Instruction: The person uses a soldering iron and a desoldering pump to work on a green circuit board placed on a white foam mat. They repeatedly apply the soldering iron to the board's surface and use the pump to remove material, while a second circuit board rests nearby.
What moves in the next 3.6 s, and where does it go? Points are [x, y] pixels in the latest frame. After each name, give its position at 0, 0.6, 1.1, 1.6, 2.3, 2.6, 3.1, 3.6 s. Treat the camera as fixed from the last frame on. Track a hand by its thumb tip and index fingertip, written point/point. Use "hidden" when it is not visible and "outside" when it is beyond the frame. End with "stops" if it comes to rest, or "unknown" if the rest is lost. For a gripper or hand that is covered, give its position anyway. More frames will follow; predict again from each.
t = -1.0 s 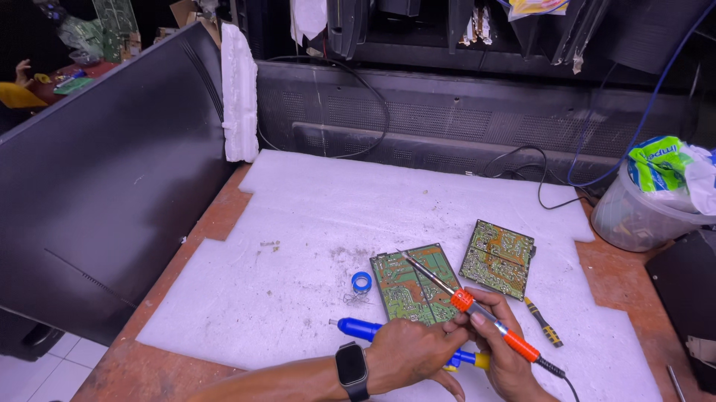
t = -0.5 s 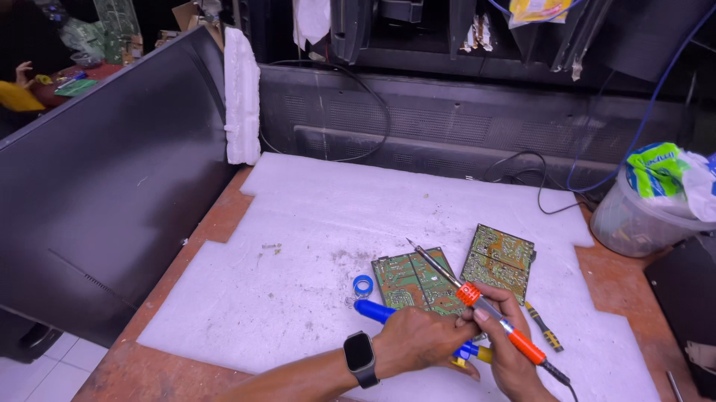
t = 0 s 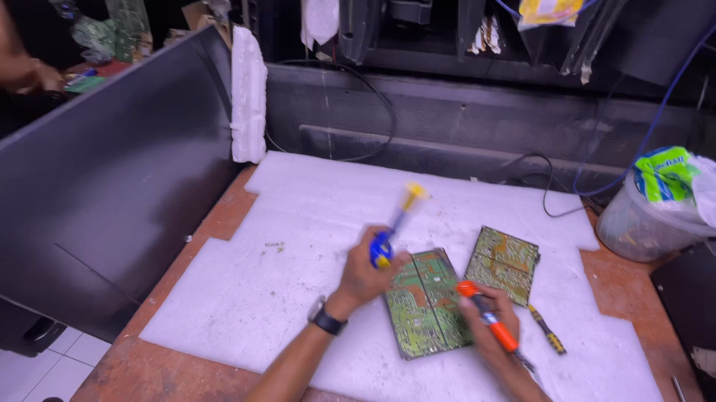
orange and black soldering iron: [477, 301] [454, 320] [446, 318] [442, 317] stops
blue and yellow desoldering pump: [386, 241] [365, 204] stops
left hand: [406, 256]/[393, 240] [373, 206]/[372, 193] [376, 208]/[375, 196] stops
right hand: [463, 301]/[476, 285] [443, 319]/[453, 308] [437, 318]/[446, 306] [433, 318]/[441, 305] stops

